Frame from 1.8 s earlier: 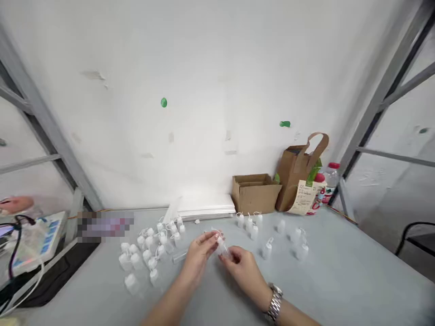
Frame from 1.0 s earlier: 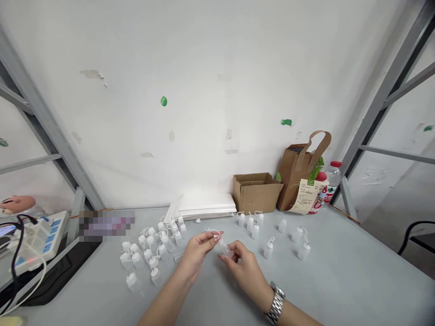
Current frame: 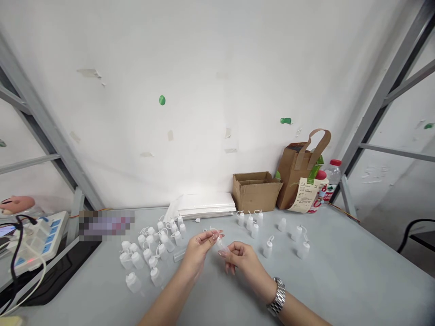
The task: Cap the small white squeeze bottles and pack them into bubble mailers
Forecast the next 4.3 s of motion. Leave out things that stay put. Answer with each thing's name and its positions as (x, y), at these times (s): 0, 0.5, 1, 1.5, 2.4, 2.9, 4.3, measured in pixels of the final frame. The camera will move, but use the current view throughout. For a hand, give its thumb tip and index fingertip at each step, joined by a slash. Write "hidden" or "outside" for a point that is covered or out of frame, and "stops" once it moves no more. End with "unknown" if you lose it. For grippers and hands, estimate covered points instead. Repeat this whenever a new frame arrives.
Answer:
right hand: (220, 250)/(227, 257) (224, 251)/(227, 254) (221, 249)/(225, 249) (220, 250)/(222, 251) (227, 244)/(228, 250) (225, 244)/(226, 242) (223, 248)/(227, 253)

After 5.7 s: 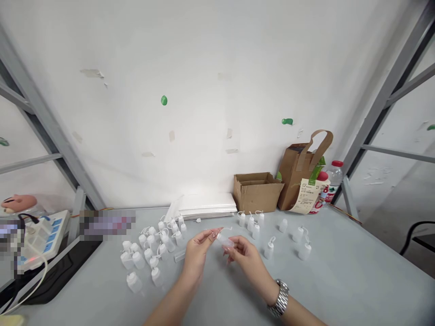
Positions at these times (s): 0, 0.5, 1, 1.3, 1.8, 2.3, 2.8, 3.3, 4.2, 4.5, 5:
small white squeeze bottle: (226, 241) (224, 244) (224, 243) (231, 233) (231, 232) (225, 243) (224, 245) (225, 244) (225, 242) (225, 241) (231, 239)
left hand: (218, 232)/(220, 231) (217, 232)/(219, 233) (217, 230)/(220, 230) (216, 231)/(220, 228) (215, 231)/(215, 226) (208, 227)/(210, 217) (210, 227)/(213, 218) (211, 227)/(215, 219) (210, 224)/(218, 220) (214, 228)/(222, 230) (209, 231)/(210, 226)
right hand: (225, 244)/(226, 243) (223, 248)/(223, 249) (230, 240)/(224, 255) (235, 238)/(232, 237) (236, 238)/(235, 237) (231, 251)/(229, 247) (230, 252)/(228, 248) (230, 251)/(229, 248) (230, 249)/(228, 247) (230, 247)/(227, 247) (233, 245)/(233, 245)

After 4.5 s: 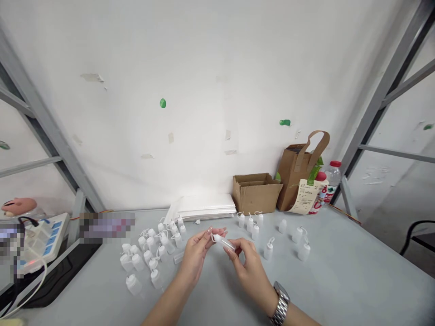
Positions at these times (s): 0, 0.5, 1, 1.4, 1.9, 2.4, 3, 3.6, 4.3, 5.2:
small white squeeze bottle: (224, 242) (230, 240) (235, 241) stops
small white squeeze bottle: (178, 258) (178, 258) (178, 258) (197, 252) (221, 243) (227, 242) (238, 277) (284, 262) stops
small white squeeze bottle: (282, 226) (282, 226) (282, 226) (282, 226) (282, 226) (282, 226) (282, 226) (282, 226) (256, 225) (224, 248)
thin white cap tether: hidden (213, 235) (213, 235) (213, 235) hidden hidden (212, 234) (212, 228) (214, 221) (222, 232)
left hand: (213, 229)/(221, 231) (208, 232)/(210, 227) (198, 243)/(199, 231) (191, 257)/(202, 238) (222, 243)/(218, 224) (213, 231)/(214, 226) (200, 239)/(208, 235) (207, 231)/(209, 227) (208, 226)/(210, 222) (218, 237)/(224, 233)
right hand: (229, 248)/(226, 248) (232, 246)/(232, 246) (232, 247)/(235, 235) (232, 244)/(244, 222) (221, 254)/(219, 251) (223, 250)/(222, 249) (243, 284)/(242, 288) (298, 254)/(301, 248) (259, 224)/(256, 220) (220, 257)/(219, 258)

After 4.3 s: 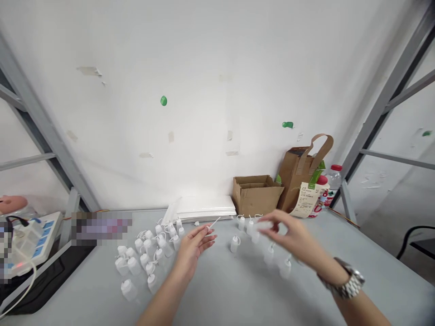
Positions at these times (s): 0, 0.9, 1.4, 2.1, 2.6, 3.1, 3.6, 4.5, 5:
small white squeeze bottle: (258, 229) (224, 253) (225, 254) (227, 254) (227, 253) (228, 253) (229, 253) (232, 254) (233, 258)
thin white cap tether: (213, 224) (223, 236) (223, 229) (226, 238) (228, 238) (233, 229) (220, 229) (225, 230) (233, 237)
left hand: (208, 228)/(210, 225) (219, 241)/(225, 237) (221, 244)/(227, 243) (223, 245)/(225, 245) (223, 247)/(226, 245) (226, 247)/(229, 241) (222, 244)/(227, 242) (226, 248)/(230, 234) (228, 251)/(234, 240)
right hand: (261, 228)/(258, 224) (220, 262)/(219, 262) (222, 259)/(225, 262) (226, 257)/(224, 255) (225, 258)/(224, 256) (227, 259)/(224, 254) (228, 259)/(226, 255) (233, 255)/(232, 259) (234, 258)/(231, 262)

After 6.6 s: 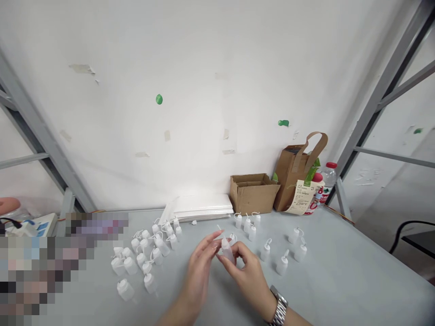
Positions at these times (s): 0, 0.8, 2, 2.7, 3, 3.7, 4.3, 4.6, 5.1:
small white squeeze bottle: (228, 252) (227, 256) (227, 249) (225, 251) (225, 253) (222, 251) stops
thin white cap tether: (219, 238) (215, 233) (214, 228) (214, 227) (214, 229) hidden hidden (207, 259) (208, 250)
small white nozzle cap: (194, 222) (194, 222) (218, 240) (218, 241) (219, 245) (217, 242) (213, 240) stops
left hand: (217, 242)/(221, 232) (207, 232)/(199, 221) (221, 242)/(219, 236) (217, 237)/(221, 235) (219, 240)/(220, 239) (219, 238)/(222, 237) (216, 236)/(216, 237) (216, 237)/(215, 241) (216, 239)/(218, 241)
right hand: (222, 254)/(229, 262) (223, 256)/(232, 264) (225, 252)/(224, 249) (224, 256)/(223, 254) (223, 258)/(222, 255) (225, 248)/(219, 262) (219, 253)/(221, 255) (217, 259)/(221, 264) (223, 251)/(219, 262)

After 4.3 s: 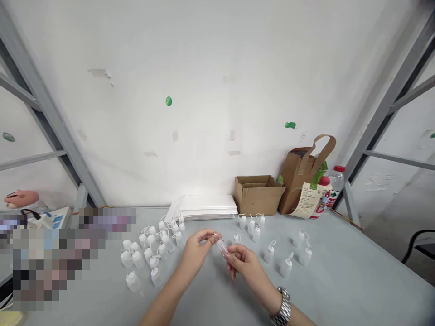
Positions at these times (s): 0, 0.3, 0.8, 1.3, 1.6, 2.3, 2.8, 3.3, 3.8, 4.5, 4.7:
thin white cap tether: hidden (211, 257) (213, 248) (214, 239) hidden hidden hidden (214, 230) (212, 233) (216, 235) (216, 234)
left hand: (220, 235)/(221, 236) (220, 236)/(219, 240) (220, 237)/(222, 240) (220, 236)/(222, 251) (219, 232)/(223, 235) (217, 233)/(221, 238) (219, 234)/(223, 239) (209, 226)/(213, 223) (211, 229)/(216, 229) (216, 231)/(221, 237) (216, 230)/(223, 235)
right hand: (223, 251)/(224, 254) (221, 258)/(225, 263) (227, 250)/(223, 261) (230, 248)/(228, 252) (227, 255)/(225, 254) (227, 248)/(222, 263) (229, 247)/(223, 267) (228, 252)/(229, 251) (227, 256)/(227, 256) (227, 259)/(227, 261) (226, 256)/(227, 261)

